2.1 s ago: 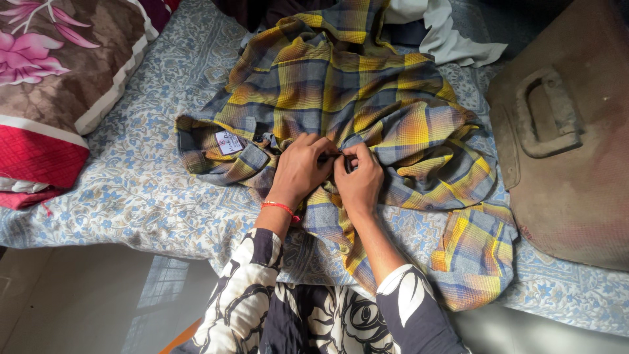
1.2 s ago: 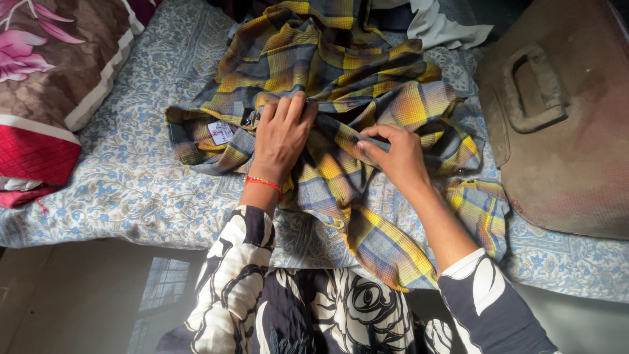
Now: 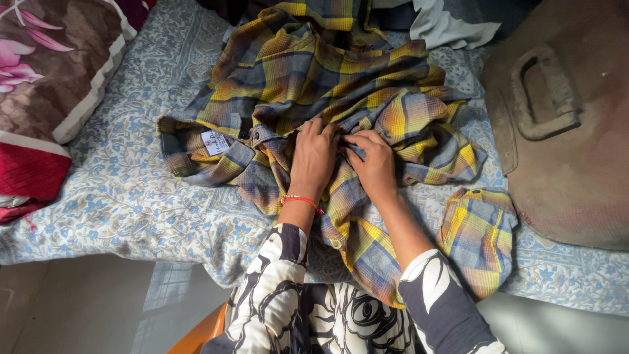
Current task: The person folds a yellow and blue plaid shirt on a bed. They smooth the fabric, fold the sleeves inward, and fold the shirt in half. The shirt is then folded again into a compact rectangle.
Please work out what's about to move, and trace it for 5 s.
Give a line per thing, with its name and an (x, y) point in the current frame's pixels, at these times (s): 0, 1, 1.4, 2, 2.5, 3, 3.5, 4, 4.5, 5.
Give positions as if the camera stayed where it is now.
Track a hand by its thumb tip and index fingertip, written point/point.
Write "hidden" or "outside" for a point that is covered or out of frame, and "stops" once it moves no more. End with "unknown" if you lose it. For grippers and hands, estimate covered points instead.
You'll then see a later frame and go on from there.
left hand: (337, 135)/(337, 126) (339, 134)/(337, 130) (338, 138)/(336, 130) (340, 139)/(337, 131) (338, 143)/(338, 133) (340, 143)/(338, 132) (343, 142)/(337, 130) (341, 142)/(339, 132) (343, 143)/(333, 139) (317, 148)/(321, 129)
right hand: (346, 149)/(348, 135) (349, 144)/(355, 133) (349, 145)/(350, 134) (348, 143)/(354, 136) (348, 142)/(354, 137) (349, 142)/(353, 135) (351, 140)/(355, 130) (349, 141)/(354, 135) (348, 149)/(354, 131) (358, 161)/(369, 143)

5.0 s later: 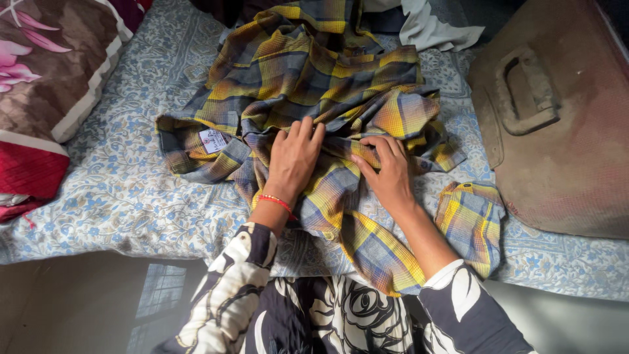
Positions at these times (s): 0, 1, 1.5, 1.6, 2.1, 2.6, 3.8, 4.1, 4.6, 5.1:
yellow and blue plaid shirt: (322, 123) (315, 126) (312, 123) (311, 123) (310, 121) stops
left hand: (315, 144)/(319, 125) (309, 156)/(305, 141) (358, 128)/(355, 120) (356, 132)/(354, 123) (355, 138)/(356, 130) (362, 141)/(354, 134) (359, 145)/(354, 132) (358, 145)/(356, 131) (359, 142)/(356, 134) (359, 144)/(354, 140)
right hand: (355, 156)/(365, 138) (372, 144)/(379, 137) (372, 138)/(375, 130) (369, 136)/(374, 128) (366, 142)/(371, 136) (369, 141)/(369, 131) (365, 144)/(366, 120) (364, 145)/(365, 123) (366, 141)/(371, 136) (368, 139)/(374, 136)

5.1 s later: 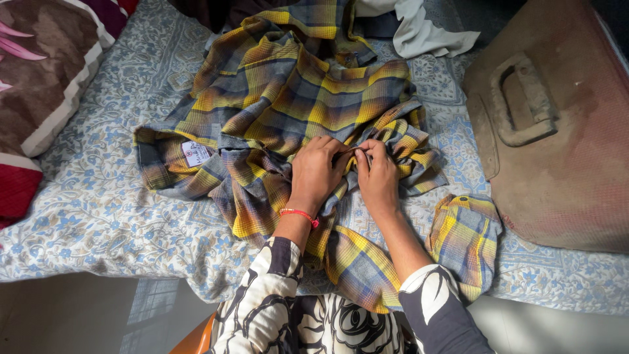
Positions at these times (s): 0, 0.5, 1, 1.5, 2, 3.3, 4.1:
yellow and blue plaid shirt: (294, 130) (296, 130) (313, 139) (289, 134) (288, 136) stops
left hand: (348, 155)/(343, 151) (343, 147)/(340, 139) (304, 140)/(312, 117) (348, 134)/(343, 113) (352, 151)/(352, 144) (350, 168)/(348, 160) (354, 174)/(345, 162)
right hand: (359, 150)/(365, 146) (358, 152)/(370, 134) (424, 154)/(423, 151) (375, 173)/(380, 160) (369, 161)/(375, 148) (364, 173)/(365, 162) (363, 172)/(365, 158)

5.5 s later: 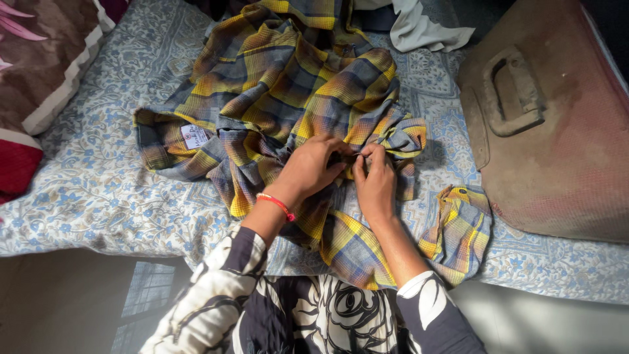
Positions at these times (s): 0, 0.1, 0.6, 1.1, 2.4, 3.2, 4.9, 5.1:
yellow and blue plaid shirt: (295, 123) (302, 115) (306, 120) (305, 137) (356, 14) (307, 121) (270, 108) (279, 116)
left hand: (344, 164)/(349, 147) (322, 142)/(330, 126) (298, 43)/(311, 11) (270, 79)/(269, 57) unknown
right hand: (360, 157)/(367, 152) (361, 153)/(369, 146) (349, 78)/(365, 43) (367, 148)/(385, 101) (422, 65)/(437, 39) (403, 184)/(407, 173) unknown

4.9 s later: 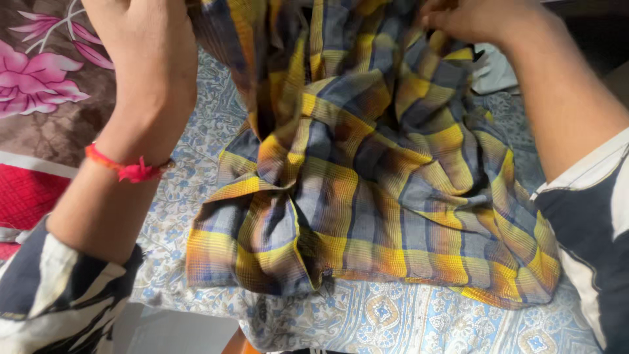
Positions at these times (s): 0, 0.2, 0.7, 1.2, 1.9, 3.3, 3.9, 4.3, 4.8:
yellow and blue plaid shirt: (364, 167) (385, 189) (365, 160) (360, 167) (364, 162) (351, 168) (372, 181) (375, 152) (350, 152)
left hand: outside/(181, 2) (339, 97)/(349, 89) (254, 97)/(239, 85) (272, 161)/(268, 146) (244, 130)/(215, 119) (402, 301)/(426, 269) (373, 264)/(389, 246) (413, 200)/(404, 183) (395, 80)/(388, 72)

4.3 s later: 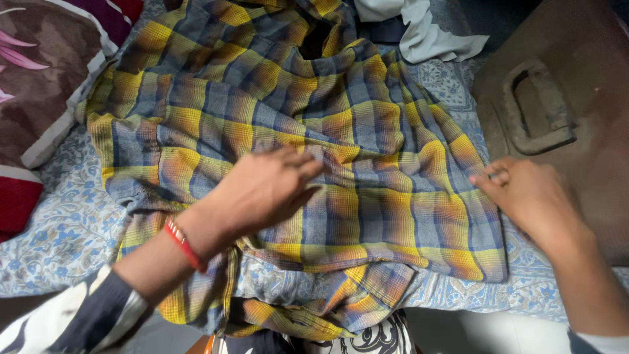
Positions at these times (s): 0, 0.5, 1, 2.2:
yellow and blue plaid shirt: (280, 143) (277, 150) (277, 137) (289, 154)
left hand: (317, 184)/(311, 170) (316, 83)/(311, 77) (318, 86)/(323, 73) (323, 87)/(316, 75)
right hand: (472, 181)/(491, 172) (348, 45)/(367, 42) (371, 1)/(375, 3) (416, 72)/(442, 62)

